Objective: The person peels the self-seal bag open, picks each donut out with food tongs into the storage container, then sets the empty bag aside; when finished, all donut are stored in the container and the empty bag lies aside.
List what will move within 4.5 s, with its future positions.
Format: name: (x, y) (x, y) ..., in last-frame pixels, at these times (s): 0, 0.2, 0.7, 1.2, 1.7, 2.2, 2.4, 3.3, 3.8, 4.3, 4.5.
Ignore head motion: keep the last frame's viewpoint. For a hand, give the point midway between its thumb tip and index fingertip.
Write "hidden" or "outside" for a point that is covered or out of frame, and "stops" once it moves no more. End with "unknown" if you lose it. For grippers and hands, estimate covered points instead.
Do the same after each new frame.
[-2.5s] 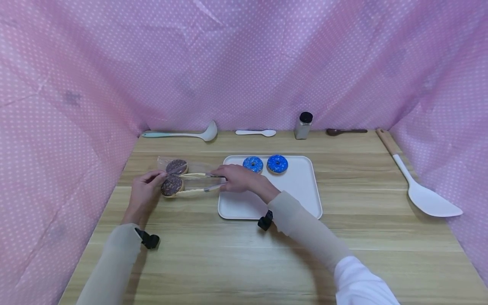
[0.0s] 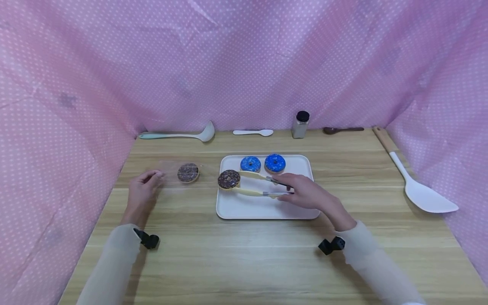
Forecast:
food tongs with cream tips: (267, 186) (277, 190) (285, 194) (273, 184) (239, 176) (224, 175) (220, 176) (211, 177) (226, 178) (266, 172) (284, 174)
chocolate sprinkled donut: (229, 179) (239, 183) (247, 185) stops
chocolate sprinkled donut: (188, 173) (188, 173) (188, 173) (188, 173) (188, 173) (188, 173) (188, 173) (183, 173) (194, 173) (233, 159) (252, 158)
right hand: (272, 189) (283, 193) (292, 198) (278, 186) (243, 177) (229, 176) (224, 177) (214, 179) (229, 182) (273, 177) (293, 180)

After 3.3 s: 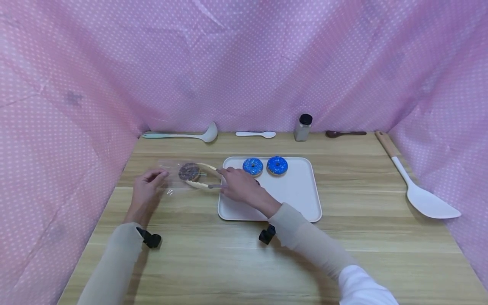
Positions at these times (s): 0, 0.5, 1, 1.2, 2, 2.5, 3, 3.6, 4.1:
food tongs with cream tips: (214, 178) (229, 179) (269, 174) (287, 176) (309, 198) (308, 199) (315, 195) (332, 190) (351, 180)
clear plastic self-seal bag: (191, 176) (190, 175) (189, 175) (189, 175) (188, 175) (186, 174) (185, 174) (181, 173) (185, 174)
chocolate sprinkled donut: (189, 173) (199, 173) (238, 160) (256, 159) (278, 183) stops
left hand: (162, 173) (160, 172) (159, 174) (158, 174) (156, 172) (153, 172) (149, 171) (146, 171) (154, 175)
right hand: (216, 180) (232, 182) (276, 179) (296, 182) (318, 203) (318, 204) (324, 201) (342, 196) (358, 184)

